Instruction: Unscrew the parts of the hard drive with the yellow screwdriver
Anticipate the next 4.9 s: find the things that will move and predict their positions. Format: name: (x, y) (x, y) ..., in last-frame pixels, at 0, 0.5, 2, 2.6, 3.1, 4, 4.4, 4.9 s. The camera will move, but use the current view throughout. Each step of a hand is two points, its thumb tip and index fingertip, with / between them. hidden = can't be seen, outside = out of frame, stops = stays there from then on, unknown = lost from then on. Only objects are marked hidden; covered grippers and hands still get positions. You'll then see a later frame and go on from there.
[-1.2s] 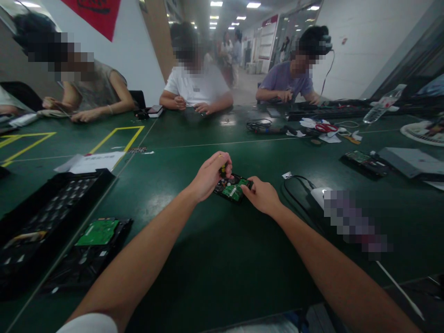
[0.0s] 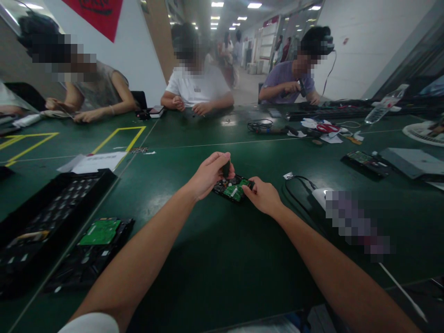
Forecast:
left hand: (230, 153)/(229, 160) (224, 150)/(227, 160) (219, 146)/(233, 162) (228, 154)/(227, 161) (230, 156)/(236, 164) (228, 152)/(230, 163) (223, 149)/(232, 162) (227, 151)/(226, 162)

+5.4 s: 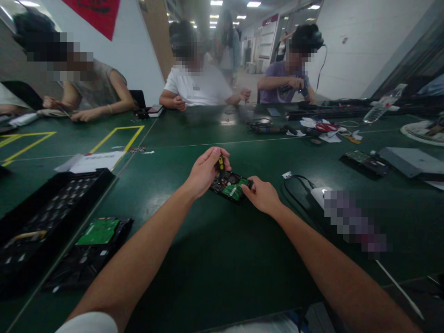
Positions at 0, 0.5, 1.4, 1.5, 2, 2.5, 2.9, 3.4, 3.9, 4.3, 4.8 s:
left hand: (220, 148)/(227, 155) (225, 152)/(226, 159) (225, 152)/(225, 159) (227, 153)/(229, 159) (222, 149)/(226, 159) (228, 153)/(231, 160) (219, 148)/(224, 156) (229, 154)/(226, 159) (224, 152)/(230, 154) stops

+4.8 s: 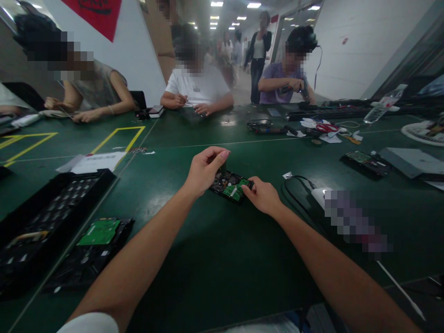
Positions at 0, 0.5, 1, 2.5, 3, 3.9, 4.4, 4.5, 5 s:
left hand: (227, 152)/(228, 156) (235, 163)/(233, 151) (236, 164)/(230, 156) (236, 168)/(237, 157) (234, 167)/(235, 155) (233, 165)/(242, 152) (232, 167)/(238, 155) (230, 166)/(236, 155) (233, 166)/(236, 158)

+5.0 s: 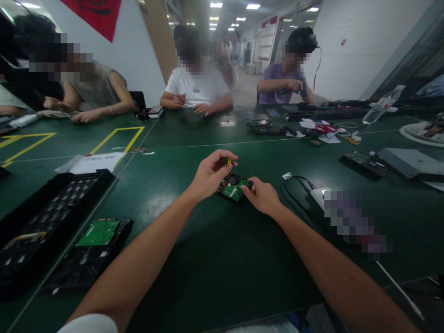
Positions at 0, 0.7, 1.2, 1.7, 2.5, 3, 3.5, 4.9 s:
left hand: (233, 167)/(235, 159) (236, 169)/(228, 162) (234, 165)/(235, 156) (234, 165)/(233, 160) (226, 160)/(233, 152) (231, 164)/(226, 158) (230, 164)/(230, 154) (227, 157)/(235, 153)

